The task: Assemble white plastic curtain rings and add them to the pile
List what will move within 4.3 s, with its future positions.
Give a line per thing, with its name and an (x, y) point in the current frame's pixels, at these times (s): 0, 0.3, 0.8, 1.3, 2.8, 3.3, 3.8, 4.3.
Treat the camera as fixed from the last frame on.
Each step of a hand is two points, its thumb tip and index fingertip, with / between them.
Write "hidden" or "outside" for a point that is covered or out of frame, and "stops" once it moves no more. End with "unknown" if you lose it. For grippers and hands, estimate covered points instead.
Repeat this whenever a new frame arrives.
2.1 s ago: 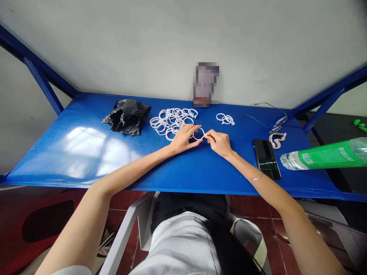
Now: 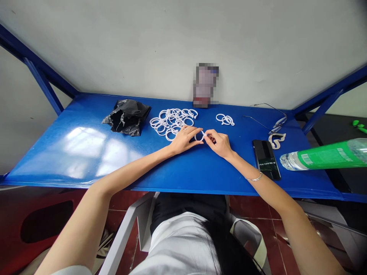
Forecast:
left hand: (203, 143)/(203, 131) (203, 144)/(203, 132) (203, 144)/(203, 133) (203, 143)/(203, 134) (202, 142)/(203, 131) (201, 140)/(204, 132) (199, 135)/(200, 134) (199, 136)/(200, 135)

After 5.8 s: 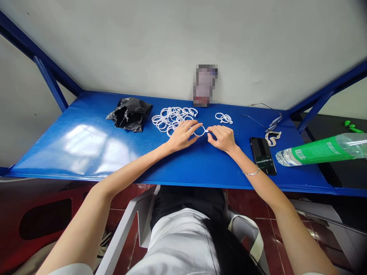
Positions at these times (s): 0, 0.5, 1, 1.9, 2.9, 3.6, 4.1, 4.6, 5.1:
white plastic curtain ring: (200, 131) (199, 132) (198, 131) (196, 135) (206, 124) (213, 125) (219, 126) stops
left hand: (199, 135)/(203, 124) (199, 136)/(202, 126) (200, 137)/(202, 125) (201, 139)/(200, 130) (197, 133)/(197, 123) (193, 130)/(192, 129) (193, 131)/(192, 127) (192, 130)/(190, 125) (196, 134)/(197, 132)
right hand: (208, 133)/(206, 131) (208, 132)/(206, 132) (207, 133)/(206, 133) (203, 137)/(202, 136) (213, 127)/(212, 128) (208, 129)/(206, 124) (194, 123)/(192, 112) (198, 126)/(196, 126) (204, 134)/(200, 131)

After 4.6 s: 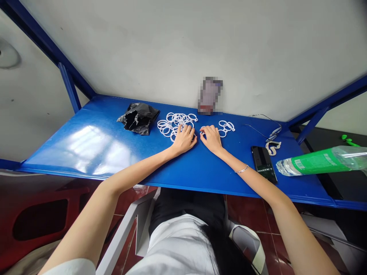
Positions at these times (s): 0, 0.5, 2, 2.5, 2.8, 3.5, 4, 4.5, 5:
white plastic curtain ring: (202, 133) (202, 138) stops
left hand: (196, 136)/(194, 131) (200, 140)/(200, 138) (205, 147)/(205, 136) stops
right hand: (202, 133)/(200, 132) (208, 140)/(204, 137) (208, 140)/(207, 140) (207, 141)/(206, 140) (208, 141)/(206, 140) (208, 141)/(206, 139) (208, 141)/(207, 140) stops

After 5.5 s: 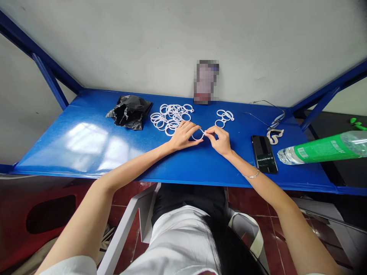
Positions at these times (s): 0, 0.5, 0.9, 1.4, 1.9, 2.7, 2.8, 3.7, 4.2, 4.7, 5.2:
left hand: (203, 140)/(200, 129) (203, 140)/(200, 130) (203, 139)/(201, 130) (202, 139)/(202, 129) (203, 139)/(201, 129) (201, 138)/(202, 128) (201, 138)/(202, 128) (203, 140)/(203, 131) (202, 139)/(201, 130) (203, 138)/(200, 136) (203, 140)/(201, 142)
right hand: (205, 133)/(205, 135) (205, 133)/(206, 135) (205, 133)/(206, 136) (206, 133)/(207, 136) (206, 133)/(206, 136) (203, 134)/(203, 132) (203, 133)/(203, 132) (207, 135)/(210, 135) (204, 136)/(205, 134) (203, 135)/(202, 133) (204, 140)/(203, 137)

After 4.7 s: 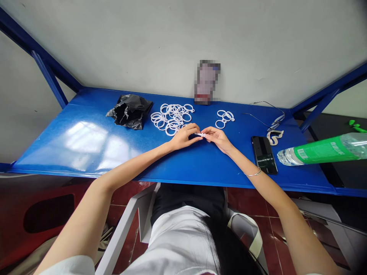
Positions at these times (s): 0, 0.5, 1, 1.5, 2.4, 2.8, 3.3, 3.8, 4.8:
left hand: (203, 138)/(201, 136) (204, 140)/(202, 142) (202, 141)/(202, 143) (201, 141)/(202, 144) (202, 144)/(203, 145) (202, 143)/(204, 145) (202, 142)/(203, 145) (202, 141)/(202, 144) (201, 137)/(201, 137)
right hand: (204, 135)/(202, 133) (205, 140)/(204, 138) (203, 140)/(203, 141) (203, 142)/(204, 143) (203, 144)/(204, 145) (204, 143)/(205, 145) (203, 142)/(205, 144) (203, 141)/(204, 143) (204, 137)/(200, 136)

